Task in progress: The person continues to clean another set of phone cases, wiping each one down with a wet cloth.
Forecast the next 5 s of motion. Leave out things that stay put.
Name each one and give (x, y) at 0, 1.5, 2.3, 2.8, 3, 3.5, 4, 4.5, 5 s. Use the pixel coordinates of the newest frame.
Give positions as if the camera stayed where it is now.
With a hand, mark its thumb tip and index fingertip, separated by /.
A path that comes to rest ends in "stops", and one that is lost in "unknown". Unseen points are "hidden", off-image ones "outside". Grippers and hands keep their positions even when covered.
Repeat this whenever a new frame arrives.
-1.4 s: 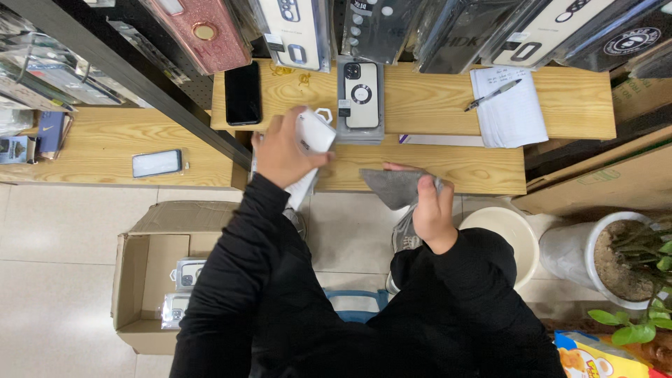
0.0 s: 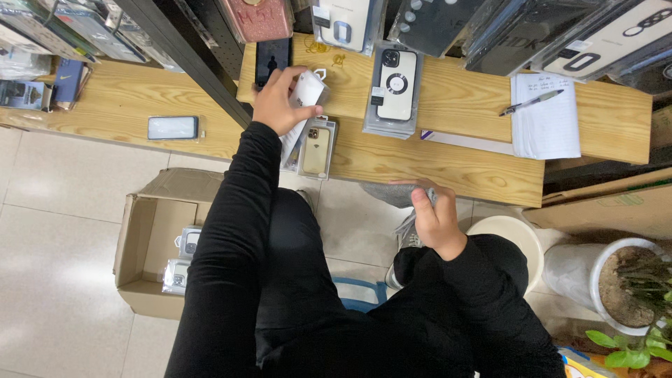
packaged IRIS phone case: (300, 110) (386, 152) (383, 205) (355, 142) (329, 126) (352, 143) (347, 148) (367, 152) (368, 157)
gray cleaning cloth: (394, 193) (434, 178) (423, 154) (360, 198) (356, 196) (382, 191) (397, 183) (418, 186) (393, 195)
white plastic hang tab: (319, 75) (410, 143) (374, 106) (351, 82) (309, 70) (320, 98) (329, 119) (356, 101) (382, 94)
left hand: (324, 117)/(308, 78) (403, 184)/(393, 127) (383, 164)/(412, 165) (315, 125)/(351, 104) (292, 107)/(327, 85) (327, 119)/(341, 107) (310, 125)/(353, 130) (326, 126)/(345, 116) (366, 134)/(368, 120)
right hand: (412, 183)/(398, 198) (455, 185)/(439, 166) (390, 210)/(398, 160) (343, 257)/(326, 218) (366, 247)/(341, 213) (362, 257)/(350, 207) (378, 233)/(369, 193) (427, 179)/(424, 174) (396, 198)/(385, 173)

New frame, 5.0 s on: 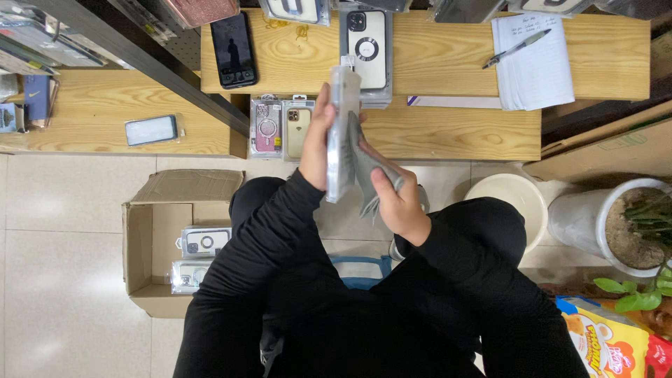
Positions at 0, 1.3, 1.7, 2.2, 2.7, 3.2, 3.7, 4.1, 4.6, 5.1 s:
packaged IRIS phone case: (342, 133) (376, 163) (369, 185) (374, 163) (366, 179) (331, 126) (304, 118) (301, 114) (320, 125) (299, 119)
gray cleaning cloth: (371, 171) (420, 132) (392, 124) (414, 138) (385, 117) (328, 180) (345, 168) (392, 157) (339, 173) (365, 160)
white plastic hang tab: (346, 62) (380, 96) (381, 97) (382, 97) (353, 78) (324, 59) (290, 57) hidden hidden hidden
left hand: (332, 109)/(338, 93) (347, 142)/(371, 107) (359, 148)/(377, 117) (347, 150)/(373, 111) (358, 144)/(380, 120) (290, 109)/(336, 95) (258, 91)/(315, 80) (253, 93)/(288, 79) (286, 110)/(318, 95) (245, 105)/(289, 92)
right hand: (374, 174)/(360, 149) (440, 132)/(432, 100) (359, 182)/(367, 120) (438, 121)/(438, 128) (362, 184)/(368, 123) (328, 243)/(303, 199) (349, 218)/(326, 181) (426, 178)/(404, 147) (325, 224)/(313, 184) (374, 181)/(363, 146)

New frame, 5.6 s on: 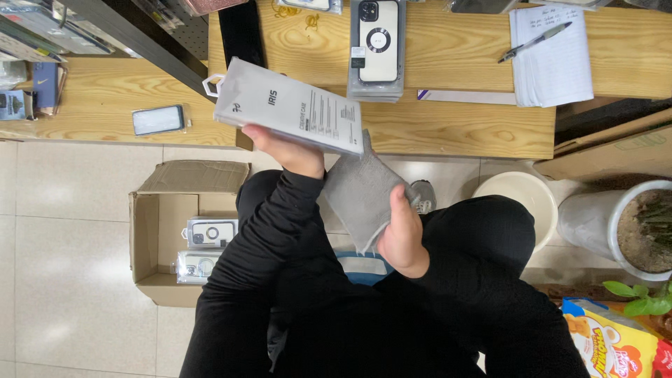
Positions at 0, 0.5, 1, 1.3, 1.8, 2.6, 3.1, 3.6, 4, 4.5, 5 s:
packaged IRIS phone case: (292, 107) (326, 130) (370, 153) (346, 137) (302, 105) (348, 132) (312, 119) (382, 154) (367, 147) (310, 103) (338, 127)
gray cleaning cloth: (363, 191) (405, 156) (426, 139) (400, 158) (387, 169) (353, 170) (372, 174) (410, 138) (408, 137) (388, 182) (460, 99)
white plastic hang tab: (213, 85) (274, 75) (374, 75) (332, 63) (270, 40) (341, 72) (285, 52) (389, 88) (360, 79) (278, 41) (327, 60)
left hand: (242, 132)/(244, 89) (279, 142)/(316, 92) (329, 118)/(373, 114) (293, 102)/(366, 82) (247, 94)/(306, 59) (307, 107)/(368, 99) (276, 86)/(307, 68) (388, 140)/(365, 95) (336, 107)/(344, 97) (267, 75)/(272, 67) (307, 90)/(301, 80)
right hand: (385, 195)/(368, 179) (439, 147)/(408, 123) (444, 173)/(415, 127) (419, 186)/(385, 150) (417, 151)/(418, 151) (337, 235)/(317, 187) (399, 167)/(369, 156) (419, 155)/(404, 113) (420, 163)/(400, 119) (415, 181)/(400, 176) (520, 81)/(489, 75)

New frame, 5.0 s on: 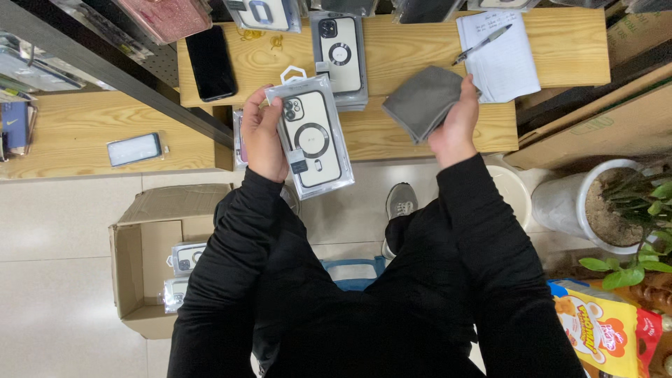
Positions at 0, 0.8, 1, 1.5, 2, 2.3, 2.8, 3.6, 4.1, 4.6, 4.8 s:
packaged IRIS phone case: (311, 136) (332, 144) (335, 164) (316, 186) (334, 196) (331, 186) (333, 185) (324, 165) (326, 167) (331, 178) (336, 184)
gray cleaning cloth: (422, 101) (413, 75) (418, 72) stops
white plastic hang tab: (293, 75) (330, 95) (329, 93) (342, 123) (341, 127) (351, 125) (352, 132) (372, 157) (382, 173) (350, 164) (340, 159)
left hand: (277, 104)/(271, 95) (306, 120)/(301, 96) (311, 120)/(309, 101) (306, 130)/(354, 138) (304, 142)/(350, 145) (326, 151)/(362, 128) (334, 180)/(359, 122) (314, 201)/(341, 123) (318, 200)/(344, 125) (307, 157)/(347, 122) (316, 154)/(350, 124)
right hand: (472, 80)/(445, 76) (442, 63)/(458, 54) (384, 103)/(395, 69) (349, 143)/(344, 135) (365, 140)/(351, 141) (379, 131)/(368, 136) (368, 135)/(365, 140) (373, 154)/(372, 161) (375, 171)/(384, 178) (360, 155)/(356, 169) (358, 148)/(350, 163)

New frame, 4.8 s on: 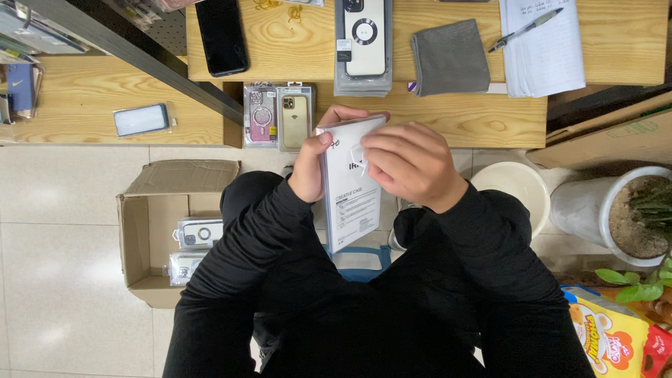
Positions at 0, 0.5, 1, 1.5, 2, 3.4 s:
white plastic hang tab: (359, 156) (368, 139) (368, 141) (362, 125) (357, 119) (370, 129)
left hand: (332, 148)/(371, 116) (358, 180)/(383, 112) (352, 187)/(380, 102) (327, 141)/(366, 116) (323, 139)/(364, 113) (339, 141)/(358, 99)
right hand: (379, 146)/(369, 163) (390, 136)/(379, 145) (381, 141)/(377, 144) (379, 145)/(373, 148) (370, 146)/(364, 146) (377, 143)/(367, 137)

